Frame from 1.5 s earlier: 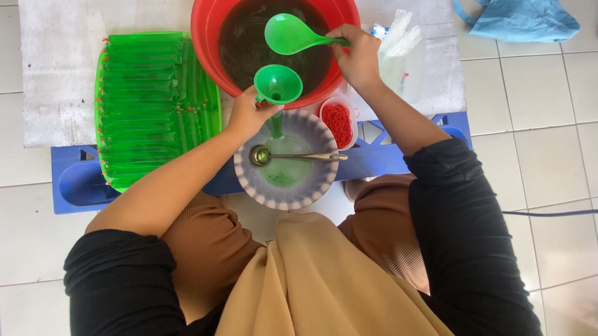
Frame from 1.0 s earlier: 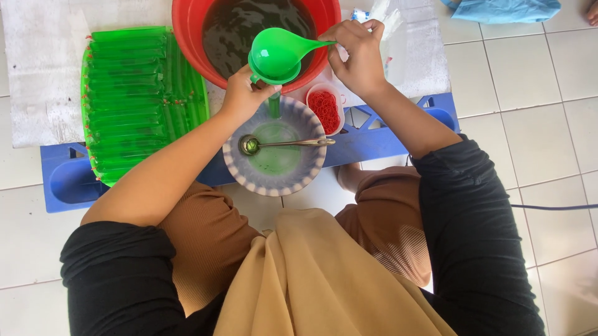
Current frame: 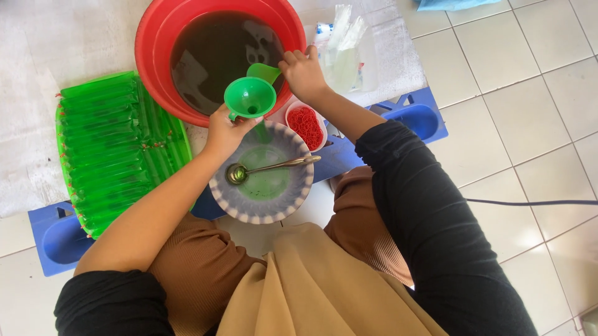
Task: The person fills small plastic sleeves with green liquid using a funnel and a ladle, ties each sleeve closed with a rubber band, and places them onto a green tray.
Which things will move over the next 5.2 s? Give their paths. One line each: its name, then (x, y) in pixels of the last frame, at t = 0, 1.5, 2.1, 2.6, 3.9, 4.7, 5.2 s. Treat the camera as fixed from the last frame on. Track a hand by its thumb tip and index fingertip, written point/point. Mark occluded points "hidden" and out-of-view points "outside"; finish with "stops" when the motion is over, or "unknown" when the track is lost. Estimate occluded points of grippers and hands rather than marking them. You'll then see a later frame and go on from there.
green plastic ladle: (267, 72) (237, 98) (263, 80) (276, 153) (251, 172) stops
green plastic funnel: (249, 100) (236, 116) (230, 107) (223, 113) (268, 95) (268, 149) (270, 154)
plastic sleeve of green liquid: (261, 131) (242, 143) (239, 143) (232, 147) (265, 137) (260, 137) (261, 141)
left hand: (260, 119)/(249, 113) (245, 127)/(237, 118) (243, 126)/(233, 113) (237, 132)/(229, 119) (267, 127)/(264, 120) (264, 123)/(261, 121) (264, 126)/(263, 126)
right hand: (290, 64)/(287, 68) (295, 74)/(270, 75) (304, 60)/(289, 64) (309, 126)/(292, 133) (287, 104)/(285, 100) (280, 159)/(274, 147) (266, 135)/(266, 127)

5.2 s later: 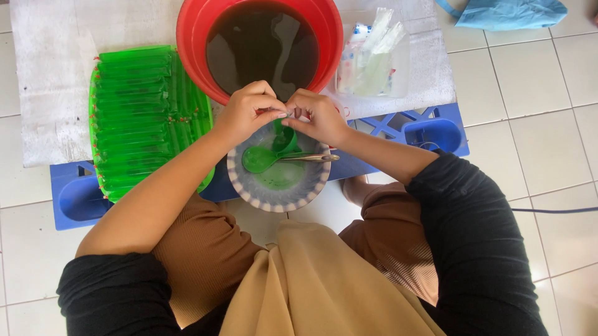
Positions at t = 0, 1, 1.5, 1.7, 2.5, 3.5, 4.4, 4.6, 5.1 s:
plastic sleeve of green liquid: (279, 128) (288, 89) (286, 87) (285, 86) (294, 101) (299, 87) (297, 84) (297, 85) (306, 98)
left hand: (285, 113)/(284, 113) (265, 65)/(279, 58) (255, 46)/(284, 53) (251, 44)/(281, 56) (293, 76)/(296, 81) (270, 57)/(295, 62) (265, 47)/(292, 62) (267, 47)/(293, 64) (311, 77)/(314, 75)
right hand: (285, 122)/(286, 115) (287, 58)/(289, 64) (279, 49)/(281, 54) (278, 49)/(280, 54) (298, 80)/(298, 77) (298, 60)/(298, 61) (290, 48)/(289, 51) (293, 50)/(292, 51) (310, 75)/(311, 73)

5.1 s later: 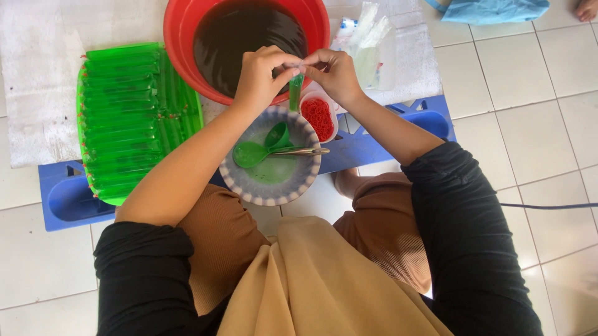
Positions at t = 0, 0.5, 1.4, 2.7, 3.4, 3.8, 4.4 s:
plastic sleeve of green liquid: (295, 91) (311, 98) (322, 91) (302, 92) (258, 99) (244, 87) (255, 79)
red rubber band: hidden hidden hidden (314, 92) (271, 63) hidden hidden
left hand: (299, 69)/(302, 67) (317, 77)/(322, 75) (327, 74)/(332, 76) (306, 68)/(311, 69) (261, 68)/(265, 65) (245, 55)/(248, 53) (251, 61)/(251, 45)
right hand: (298, 67)/(300, 66) (324, 114)/(319, 107) (316, 117)/(316, 115) (317, 92)/(315, 89) (278, 60)/(272, 55) (245, 62)/(244, 58) (252, 55)/(252, 54)

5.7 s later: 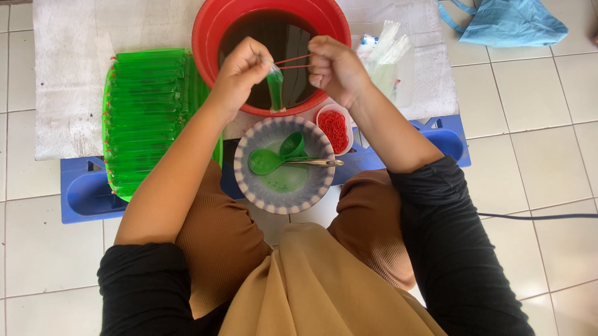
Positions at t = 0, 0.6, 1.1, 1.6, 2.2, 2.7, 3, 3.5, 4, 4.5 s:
plastic sleeve of green liquid: (275, 89) (353, 122) (359, 59) (361, 57) (269, 113) (308, 70) (317, 85) (288, 78) (274, 93) (280, 97)
red rubber band: (293, 62) (287, 107) (288, 78) (288, 67) (282, 64) (320, 39) (311, 44) (297, 61) (285, 74) hidden
left hand: (269, 64)/(269, 64) (315, 84)/(313, 85) (303, 54)/(300, 55) (293, 44)/(289, 43) (283, 51)/(282, 52) (299, 58)/(297, 60) (295, 64)/(293, 68) (287, 56)/(282, 62) (287, 59)/(286, 63) (282, 67)/(280, 63)
right hand: (309, 47)/(317, 46) (255, 136)/(248, 137) (271, 118)/(266, 127) (280, 109)/(278, 123) (295, 100)/(297, 105) (332, 34)/(320, 11) (312, 36)/outside (293, 60)/(308, 4) (279, 66)/(287, 21) (276, 74)/(284, 40)

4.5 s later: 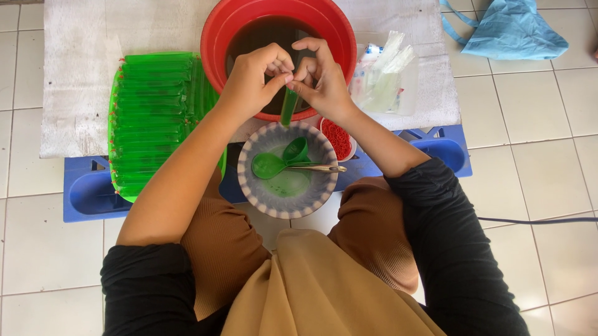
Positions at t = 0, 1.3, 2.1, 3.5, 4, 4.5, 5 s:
left hand: (292, 75)/(291, 71) (295, 86)/(289, 92) (267, 92)/(260, 98) (285, 69)/(291, 58) (288, 92)/(292, 84) (286, 92)/(285, 88) (288, 98)/(285, 93)
right hand: (285, 81)/(296, 49) (291, 98)/(299, 83) (291, 89)/(277, 95) (297, 83)/(292, 86) (287, 86)/(292, 81) (292, 76)/(278, 79) (280, 86)/(280, 89)

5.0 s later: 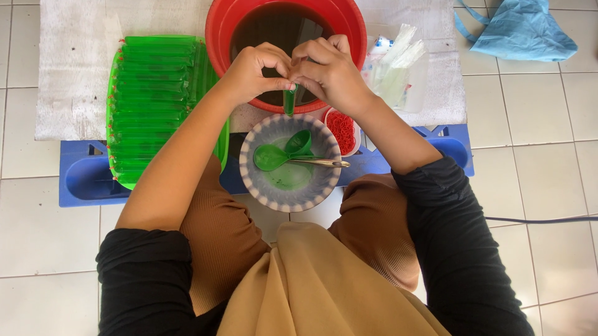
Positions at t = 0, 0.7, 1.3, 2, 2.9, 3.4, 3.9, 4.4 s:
red rubber band: hidden hidden (309, 62) (311, 60) (296, 69) (286, 75) (287, 67) (288, 68)
left hand: (295, 88)/(292, 82) (295, 70)/(295, 69) (310, 72)/(304, 71) (307, 68)/(302, 65) (299, 64)/(313, 65) (282, 72)/(282, 75) (279, 62)/(268, 74) (287, 57)/(296, 43)
right hand: (288, 75)/(288, 78) (301, 63)/(301, 64) (315, 57)/(306, 44) (308, 59)/(324, 25) (295, 77)/(314, 20) (289, 77)/(297, 31) (293, 68)/(304, 45) (291, 68)/(308, 58)

